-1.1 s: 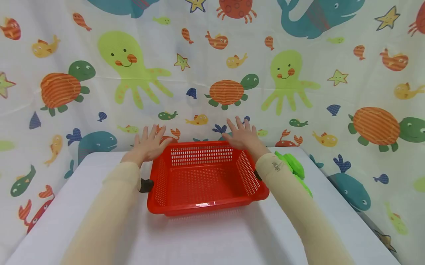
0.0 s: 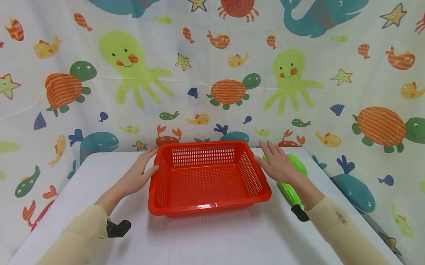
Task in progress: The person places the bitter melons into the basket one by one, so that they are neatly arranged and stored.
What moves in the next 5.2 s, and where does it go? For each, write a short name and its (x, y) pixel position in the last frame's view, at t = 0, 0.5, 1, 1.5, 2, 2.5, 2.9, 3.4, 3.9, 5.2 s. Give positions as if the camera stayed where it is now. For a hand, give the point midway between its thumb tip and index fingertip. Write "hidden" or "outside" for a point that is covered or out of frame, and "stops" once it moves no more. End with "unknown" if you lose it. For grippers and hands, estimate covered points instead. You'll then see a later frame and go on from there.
green bitter melon: hidden hidden hidden (303, 194) (303, 194) (302, 189) (302, 189) (308, 173) (271, 150) (189, 161)
left hand: (153, 160) (154, 170) (153, 175) (153, 178) stops
right hand: (255, 151) (261, 158) (265, 160) (279, 162) (296, 177) (298, 186) (298, 186) (304, 170) (267, 149) (180, 159)

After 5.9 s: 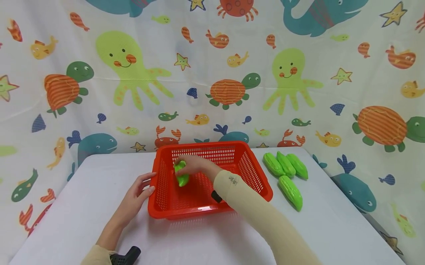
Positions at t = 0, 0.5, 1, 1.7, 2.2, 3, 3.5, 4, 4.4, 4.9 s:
right hand: (171, 172) (168, 176) (166, 178) (179, 163) (214, 147) (262, 159) (280, 173) (282, 184) (281, 187) (282, 190)

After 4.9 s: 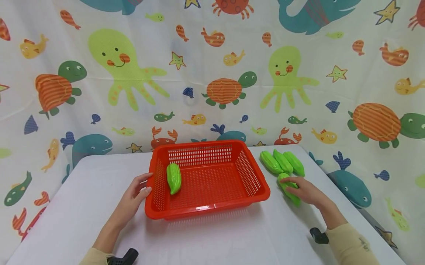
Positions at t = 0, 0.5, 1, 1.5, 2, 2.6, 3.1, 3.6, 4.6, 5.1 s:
green bitter melon: (289, 188) (286, 180) (277, 162) (258, 151) (242, 147) (222, 148) (209, 152) (201, 157) (192, 171) (191, 175)
right hand: (279, 188) (278, 177) (271, 158) (253, 148) (235, 144) (214, 143) (201, 148) (191, 154) (182, 169) (181, 172)

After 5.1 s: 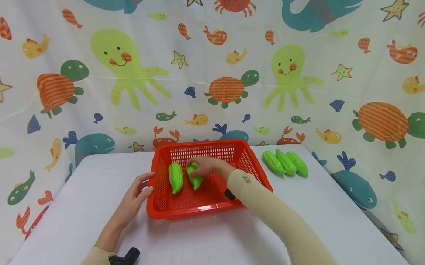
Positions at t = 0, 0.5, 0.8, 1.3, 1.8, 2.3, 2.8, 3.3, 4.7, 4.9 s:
right hand: (184, 173) (181, 175) (180, 175) (177, 176) (183, 166) (208, 146) (239, 140) (271, 147) (296, 163) (296, 163)

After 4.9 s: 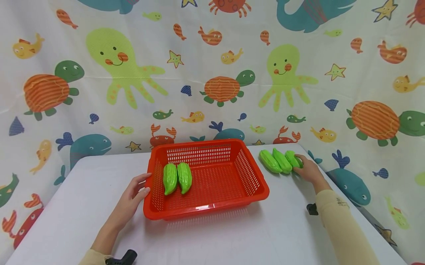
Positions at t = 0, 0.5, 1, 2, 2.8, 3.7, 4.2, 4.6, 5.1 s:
green bitter melon: (294, 160) (296, 153) (287, 145) (251, 134) (225, 142) (207, 157) (203, 169) (200, 173) (198, 176)
right hand: (292, 162) (291, 155) (280, 144) (246, 136) (220, 142) (202, 157) (196, 170) (193, 174) (189, 176)

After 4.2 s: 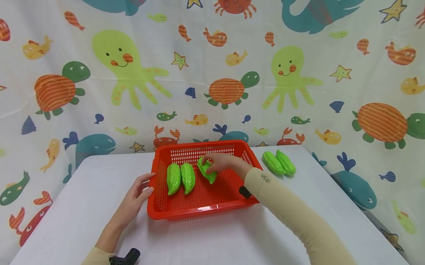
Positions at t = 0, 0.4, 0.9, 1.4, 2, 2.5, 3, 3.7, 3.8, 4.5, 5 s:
green bitter melon: (207, 170) (204, 174) (201, 177) stops
right hand: (200, 171) (197, 175) (193, 177) (194, 175) (210, 154) (244, 137) (269, 143) (284, 157) stops

